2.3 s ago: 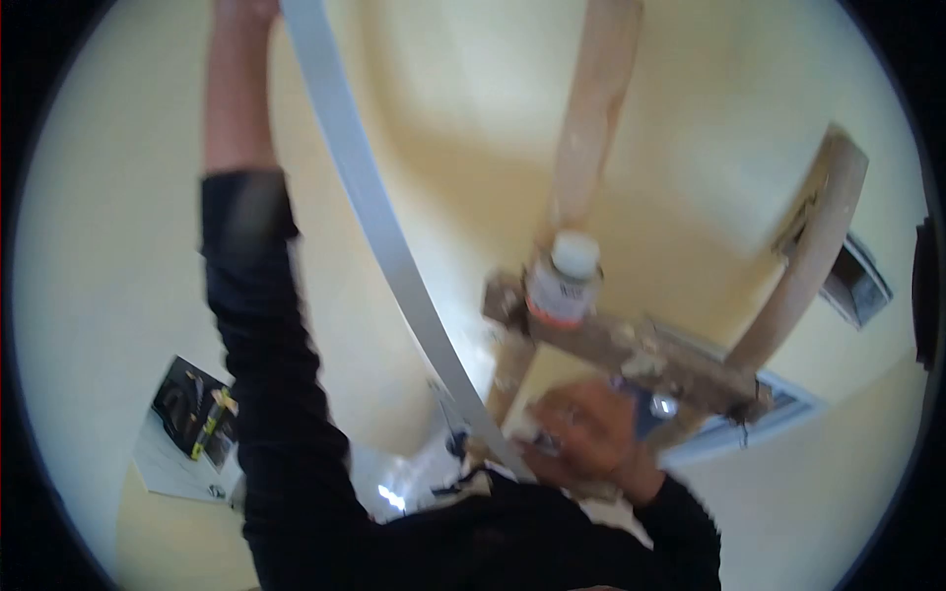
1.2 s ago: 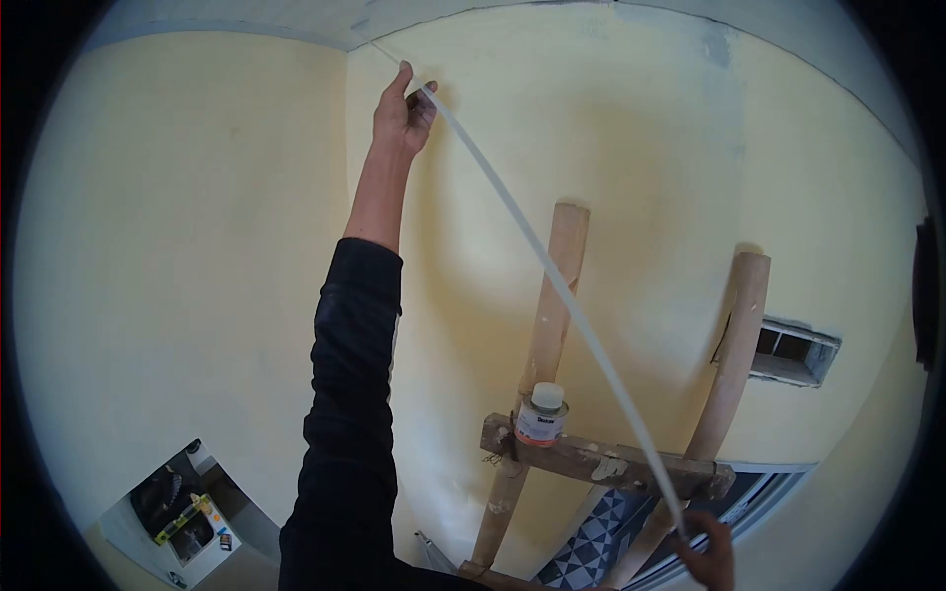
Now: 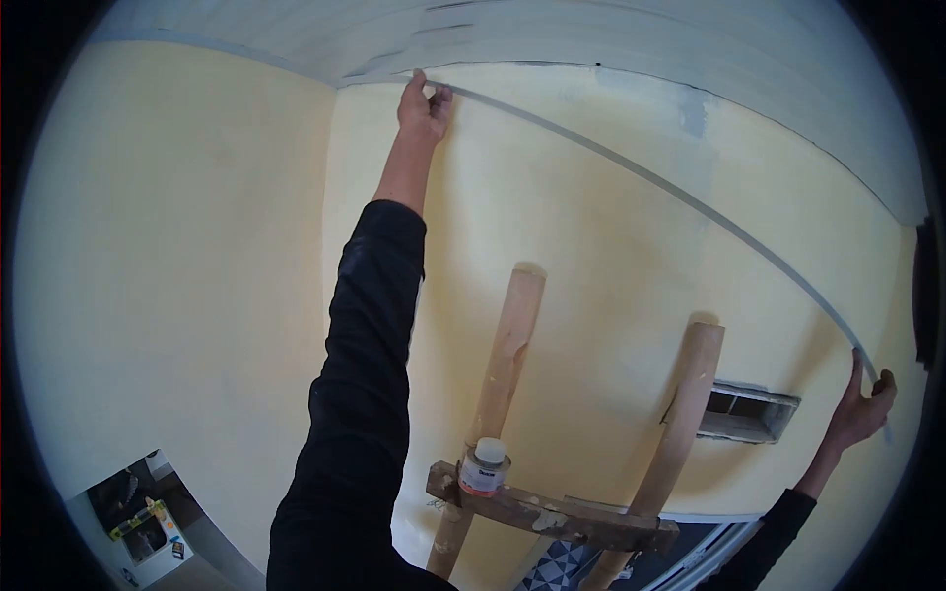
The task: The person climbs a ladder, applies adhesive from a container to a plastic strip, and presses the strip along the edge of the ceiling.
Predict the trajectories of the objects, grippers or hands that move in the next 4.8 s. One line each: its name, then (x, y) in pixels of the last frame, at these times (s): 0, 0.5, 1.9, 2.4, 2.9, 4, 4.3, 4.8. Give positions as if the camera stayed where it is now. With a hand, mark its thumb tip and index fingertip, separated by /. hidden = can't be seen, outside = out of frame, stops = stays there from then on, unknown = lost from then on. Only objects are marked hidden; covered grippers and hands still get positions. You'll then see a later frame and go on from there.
long grey plastic strip: (680, 194) (627, 165) (600, 151) (603, 144) (613, 108) (647, 78) (633, 82) (621, 84)
left hand: (417, 64)/(425, 77) (421, 68)/(415, 76) (399, 70)/(382, 80) (396, 77)/(382, 77) (402, 77)/(377, 80) (417, 75)/(397, 71) (420, 76)/(387, 72) (423, 76)/(381, 82)
right hand: (864, 354)/(885, 365) (832, 322)/(827, 319) (836, 290)/(827, 277) (838, 270)/(829, 260) (841, 244)/(831, 235) (730, 105)/(779, 120) (678, 91)/(735, 92) (618, 87)/(636, 76)

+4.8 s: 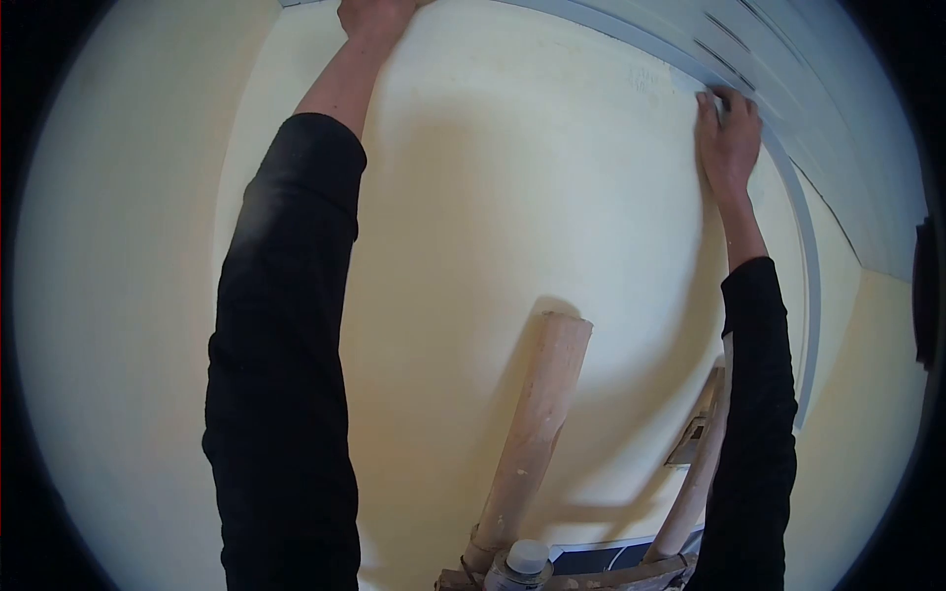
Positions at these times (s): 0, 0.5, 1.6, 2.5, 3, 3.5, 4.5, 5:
long grey plastic strip: (739, 95) (695, 89) (651, 57) (687, 82) (709, 108) (718, 118) (752, 131) (767, 142)
left hand: outside outside outside/(306, 2) outside (524, 16)/outside (543, 20)/outside (644, 57)/(653, 25) (643, 60)/(650, 29)
right hand: (703, 90)/(721, 87) (585, 41)/(582, 16) (565, 35)/outside (568, 40)/(562, 7) (566, 37)/(563, 4) (604, 53)/(611, 24) (667, 78)/(671, 49) (716, 100)/(719, 78)

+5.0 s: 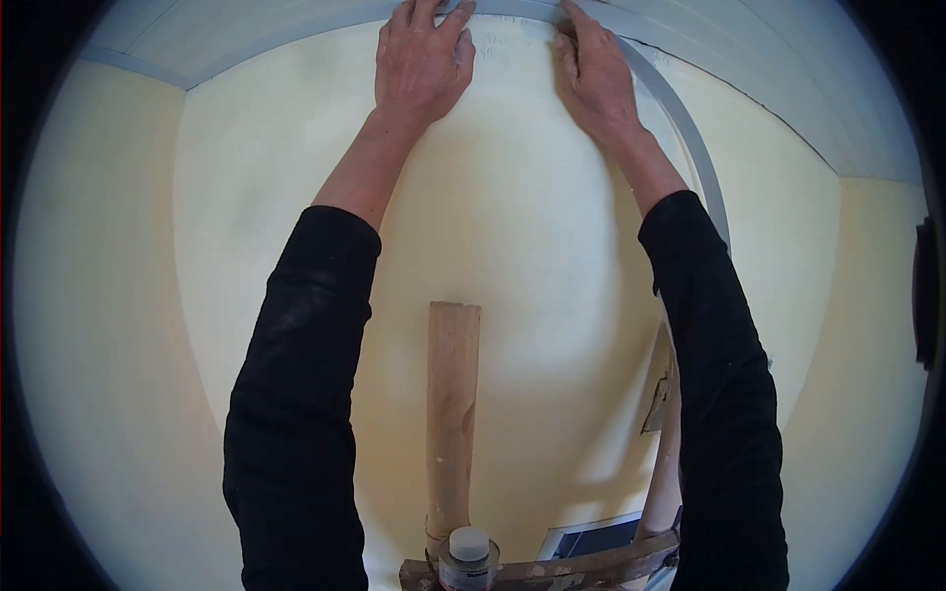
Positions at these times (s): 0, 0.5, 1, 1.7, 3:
long grey plastic strip: (639, 62) (658, 59) (651, 56) (640, 51) (671, 67)
left hand: (465, 36)/(463, 3) (476, 35)/(470, 3) (529, 40)/(515, 12) (376, 32)/(330, 28) (586, 27)/(539, 17)
right hand: (563, 41)/(568, 17) (574, 44)/(580, 15) (574, 48)/(577, 17) (563, 41)/(564, 6) (623, 66)/(629, 38)

